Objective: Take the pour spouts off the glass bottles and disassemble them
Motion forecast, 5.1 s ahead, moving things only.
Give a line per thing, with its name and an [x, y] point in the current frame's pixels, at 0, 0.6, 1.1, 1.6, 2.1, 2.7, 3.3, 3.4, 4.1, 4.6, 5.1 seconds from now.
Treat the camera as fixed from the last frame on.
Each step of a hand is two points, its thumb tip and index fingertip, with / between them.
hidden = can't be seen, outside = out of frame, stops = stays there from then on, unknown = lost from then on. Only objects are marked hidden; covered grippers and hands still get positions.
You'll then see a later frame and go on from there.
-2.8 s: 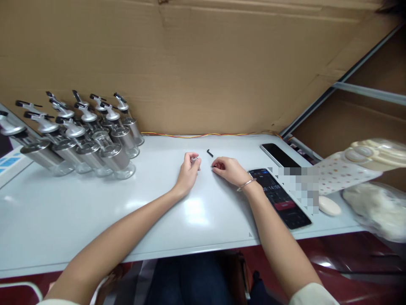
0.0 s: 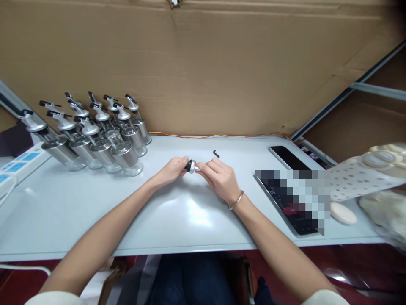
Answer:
silver pour spout body: [194, 168] [196, 169] [202, 164] [194, 168] [190, 175] [185, 172] [180, 169] stops
black rubber stopper: [188, 166] [191, 168] [172, 153] [176, 150] stops
steel-sleeved glass bottle: [104, 154] [104, 154] [104, 154] [104, 154] [104, 154] [104, 154] [105, 154] [105, 154] [106, 154] [107, 163] [140, 174]
silver pour spout body: [89, 128] [89, 128] [89, 128] [89, 128] [89, 128] [89, 128] [89, 128] [89, 128] [87, 128] [85, 137] [126, 150]
black spout lever cap: [81, 119] [81, 119] [81, 119] [81, 119] [81, 119] [81, 119] [81, 119] [81, 119] [80, 120] [75, 129] [120, 140]
left hand: [193, 155]/[183, 171] [190, 162]/[185, 170] [171, 155]/[173, 150] [176, 157]/[179, 154] [191, 171]/[190, 173] [183, 164]/[188, 161] [130, 143]/[118, 136] [133, 144]/[118, 135] [89, 133]/[76, 124] [83, 141]/[84, 142] [125, 148]/[128, 149]
right hand: [198, 171]/[195, 170] [199, 171]/[194, 172] [205, 162]/[201, 162] [198, 170]/[200, 168] [203, 173]/[193, 171] [206, 166]/[199, 166] [211, 164]/[204, 164] [212, 163]/[204, 164] [212, 163]/[204, 163] [215, 162]/[208, 163] [216, 163]/[208, 163]

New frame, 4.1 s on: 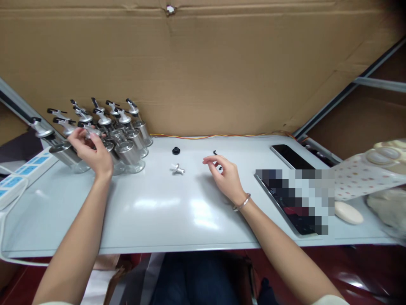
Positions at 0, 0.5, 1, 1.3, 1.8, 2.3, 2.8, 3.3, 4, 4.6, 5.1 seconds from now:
steel-sleeved glass bottle: [109, 156] [109, 165] [141, 175] [188, 188] [204, 192] [204, 196] [202, 196] [200, 199] [203, 204] [203, 203] [179, 193]
silver pour spout body: [91, 132] [89, 141] [126, 152] [185, 163] [206, 169] [206, 171] [208, 169] [213, 172] [212, 179] [214, 178] [241, 148]
black spout lever cap: [84, 125] [79, 134] [120, 143] [184, 153] [207, 159] [208, 159] [211, 158] [221, 162] [222, 172] [226, 172] [254, 135]
left hand: [92, 137]/[81, 129] [87, 144]/[88, 145] [125, 151]/[128, 151] [189, 168]/[188, 159] [206, 178]/[215, 168] [208, 180]/[211, 169] [213, 181]/[211, 168] [220, 186]/[216, 169] [212, 192]/[208, 181] [213, 188]/[218, 171] [183, 174]/[186, 174]
right hand: [210, 163]/[203, 163] [214, 162]/[206, 163] [214, 163]/[206, 164] [215, 162]/[208, 160] [223, 185]/[210, 158] [210, 187]/[207, 163] [209, 187]/[207, 162] [215, 191]/[218, 164] [216, 201]/[219, 173] [219, 198]/[226, 169] [239, 164]/[245, 141]

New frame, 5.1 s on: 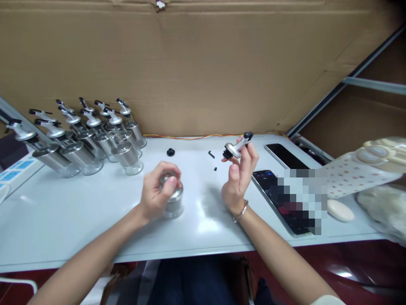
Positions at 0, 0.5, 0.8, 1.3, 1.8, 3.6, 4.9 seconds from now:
steel-sleeved glass bottle: [172, 197] [103, 171] [50, 161] stops
silver pour spout body: [235, 149] [221, 153] [220, 155] [218, 155] [209, 159] [207, 168] [209, 163]
black rubber stopper: [227, 155] [216, 161] [216, 162] [215, 163] [208, 168] hidden hidden
black spout lever cap: [247, 136] [228, 140] [225, 140] [223, 141] [210, 146] [201, 165] hidden
steel-sleeved glass bottle with spout: [79, 156] [75, 156] [74, 156] [77, 168] [143, 175] [98, 157] [98, 157]
steel-sleeved glass bottle with spout: [53, 158] [53, 158] [53, 158] [53, 158] [53, 158] [37, 170] [126, 156]
left hand: [175, 177]/[179, 177] [87, 149]/[92, 142] [88, 147]/[72, 134] [69, 151]/[47, 141] [147, 155]/[138, 152] [7, 153]/outside [131, 145]/[104, 131]
right hand: [233, 166]/[238, 142] [225, 167]/[221, 146] [223, 167]/[219, 148] [223, 167]/[219, 148] [214, 169]/[208, 155] [198, 170]/[199, 166] [203, 165]/[201, 159]

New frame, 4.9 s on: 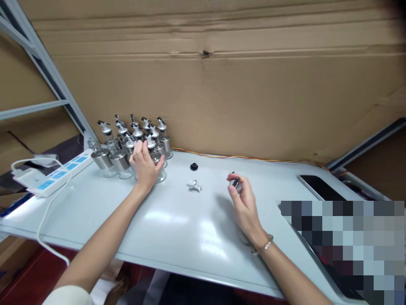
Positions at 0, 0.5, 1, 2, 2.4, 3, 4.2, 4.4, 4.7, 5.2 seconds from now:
silver pour spout body: [236, 184] [234, 186] [213, 193] [217, 203] [219, 196] [207, 197] [211, 209] [211, 207] [210, 207] [210, 200]
black spout lever cap: hidden hidden hidden [225, 201] [224, 197] [212, 191] [219, 204] [235, 179] stops
tiny black spout tip: hidden hidden hidden hidden hidden hidden [214, 198] [213, 196] [213, 196] [211, 190]
left hand: [164, 155]/[146, 140] [182, 180]/[179, 170] [220, 201]/[210, 196] [224, 209]/[226, 208] [219, 196]/[219, 201] [216, 209]/[207, 194] [222, 226]/[219, 221] [224, 223]/[221, 216] [224, 223]/[221, 215] [221, 208]/[214, 199]
right hand: [231, 185]/[228, 178] [229, 188]/[226, 187] [218, 191]/[215, 200] [227, 185]/[227, 212] [228, 187]/[218, 201] [209, 198]/[212, 194] [224, 195]/[221, 208] [238, 173]/[235, 180] [239, 176]/[240, 177] [236, 178]/[235, 173]

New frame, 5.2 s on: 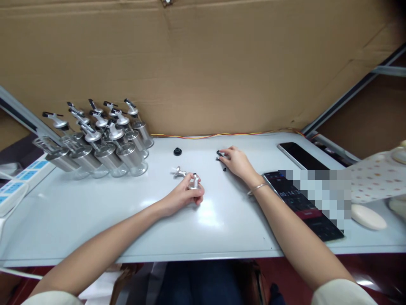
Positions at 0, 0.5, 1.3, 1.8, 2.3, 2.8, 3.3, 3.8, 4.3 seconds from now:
tiny black spout tip: [195, 175] [194, 174] hidden hidden hidden hidden hidden [222, 150] [222, 164]
left hand: [206, 191]/[199, 183] [207, 188]/[194, 185] [200, 181]/[202, 186] [202, 183]/[205, 187] [203, 184]/[205, 189] [205, 185]/[205, 188] [202, 181]/[208, 187] [199, 178]/[200, 185] [199, 178]/[202, 185]
right hand: [221, 157]/[219, 152] [222, 153]/[219, 155] [196, 175]/[200, 182] [196, 174]/[199, 180] [196, 173]/[205, 185] [199, 171]/[209, 186] [199, 170]/[209, 184] [222, 149]/[225, 151] [219, 162]/[224, 164]

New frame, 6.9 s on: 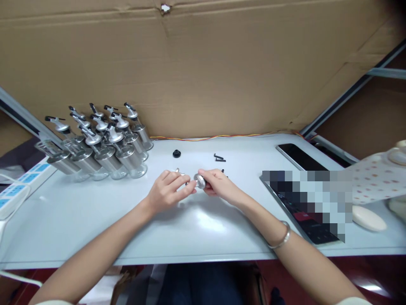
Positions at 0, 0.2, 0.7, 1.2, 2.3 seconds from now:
silver pour spout body: [199, 181] [198, 180] [197, 177] [192, 179] [196, 189]
left hand: [194, 188]/[194, 184] [194, 186]/[193, 179] [193, 180]/[189, 177] [186, 170]/[179, 191] [189, 186]/[179, 200]
right hand: [196, 168]/[207, 184] [195, 168]/[208, 182] [201, 165]/[207, 185] [198, 184]/[198, 189] [200, 185]/[205, 197]

